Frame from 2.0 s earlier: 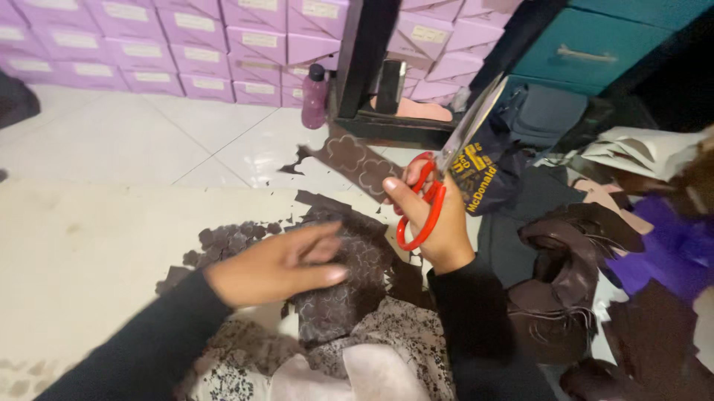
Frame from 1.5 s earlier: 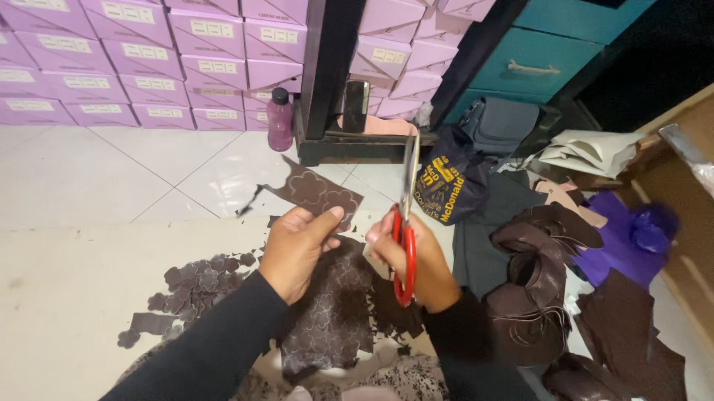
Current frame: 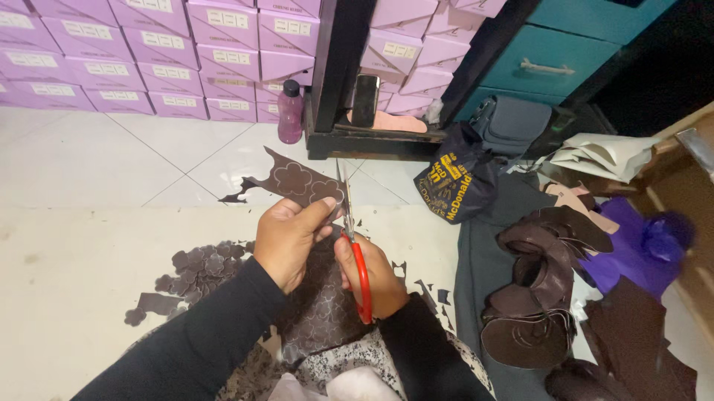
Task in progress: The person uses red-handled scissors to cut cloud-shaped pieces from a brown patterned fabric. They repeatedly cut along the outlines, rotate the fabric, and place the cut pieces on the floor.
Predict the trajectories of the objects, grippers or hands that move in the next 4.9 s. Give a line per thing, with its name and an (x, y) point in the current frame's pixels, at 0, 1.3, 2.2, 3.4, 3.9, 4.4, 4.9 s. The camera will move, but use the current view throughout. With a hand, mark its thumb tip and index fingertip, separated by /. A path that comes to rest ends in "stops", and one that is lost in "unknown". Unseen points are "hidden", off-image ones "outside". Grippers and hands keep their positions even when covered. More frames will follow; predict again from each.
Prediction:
small brown fabric strip with cloud outlines: (303, 185) (308, 175) (309, 168) (312, 161) (310, 161) (314, 166) (312, 178)
left hand: (328, 201)/(325, 206) (329, 193)/(331, 192) (323, 182)/(334, 185) (326, 191)/(332, 191) (319, 191)/(325, 189) (323, 196)/(326, 187) (329, 196)/(327, 195)

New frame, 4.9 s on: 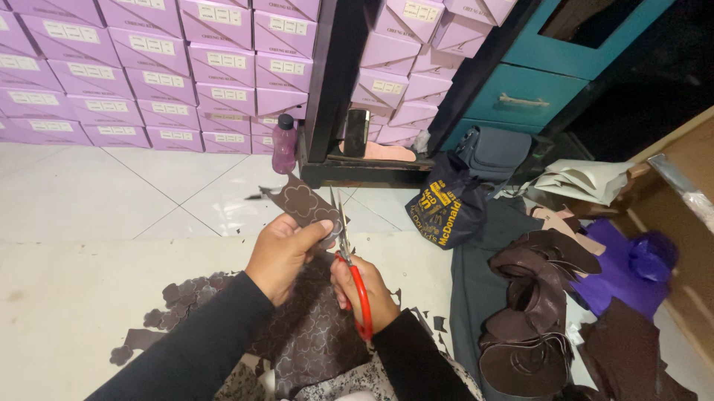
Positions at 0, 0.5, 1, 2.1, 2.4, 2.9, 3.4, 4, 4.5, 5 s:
small brown fabric strip with cloud outlines: (309, 207) (308, 211) (304, 205) (308, 193) (307, 192) (314, 188) (314, 189) (319, 188) (325, 192) (327, 190)
left hand: (326, 225)/(323, 224) (324, 222)/(315, 233) (319, 220)/(320, 219) (320, 213)/(321, 210) (318, 213)/(321, 207) (317, 215)/(314, 203) (316, 216)/(313, 204) (319, 217)/(315, 211) (315, 215)/(318, 220) (317, 212)/(320, 218)
right hand: (338, 262)/(336, 282) (332, 258)/(323, 271) (334, 260)/(337, 284) (336, 260)/(338, 284) (334, 259)/(336, 284) (330, 260)/(333, 284) (329, 259)/(334, 283) (328, 258)/(333, 282) (327, 259)/(327, 281) (330, 257)/(334, 281)

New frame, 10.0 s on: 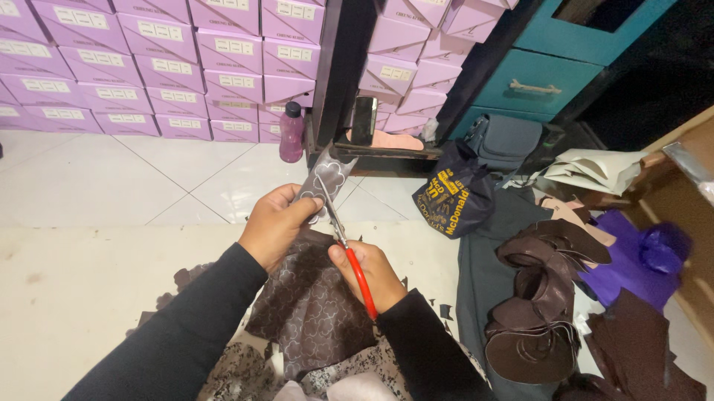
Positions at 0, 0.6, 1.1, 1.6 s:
left hand: (317, 201)/(321, 201) (327, 210)/(327, 215) (321, 208)/(324, 208) (321, 208)/(322, 205)

